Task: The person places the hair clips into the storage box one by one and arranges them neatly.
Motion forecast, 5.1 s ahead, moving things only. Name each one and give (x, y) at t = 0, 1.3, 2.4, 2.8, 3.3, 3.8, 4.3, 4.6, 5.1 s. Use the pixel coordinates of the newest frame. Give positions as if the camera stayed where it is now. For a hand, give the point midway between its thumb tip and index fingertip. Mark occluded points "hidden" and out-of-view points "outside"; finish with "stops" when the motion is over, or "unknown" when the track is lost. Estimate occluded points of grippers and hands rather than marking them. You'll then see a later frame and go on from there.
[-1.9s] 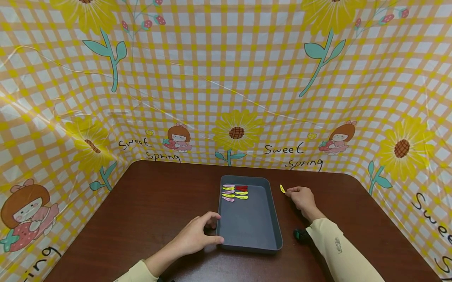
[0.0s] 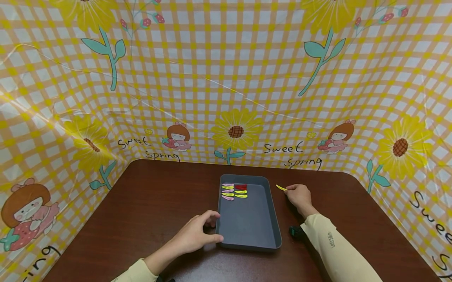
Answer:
yellow hair clip: (282, 188) (281, 185) (267, 181) (260, 182) (252, 185) (246, 187) (242, 191) (242, 192) (240, 196)
right hand: (297, 191) (297, 187) (283, 182) (277, 183) (269, 185) (263, 188) (259, 191) (258, 193) (256, 197)

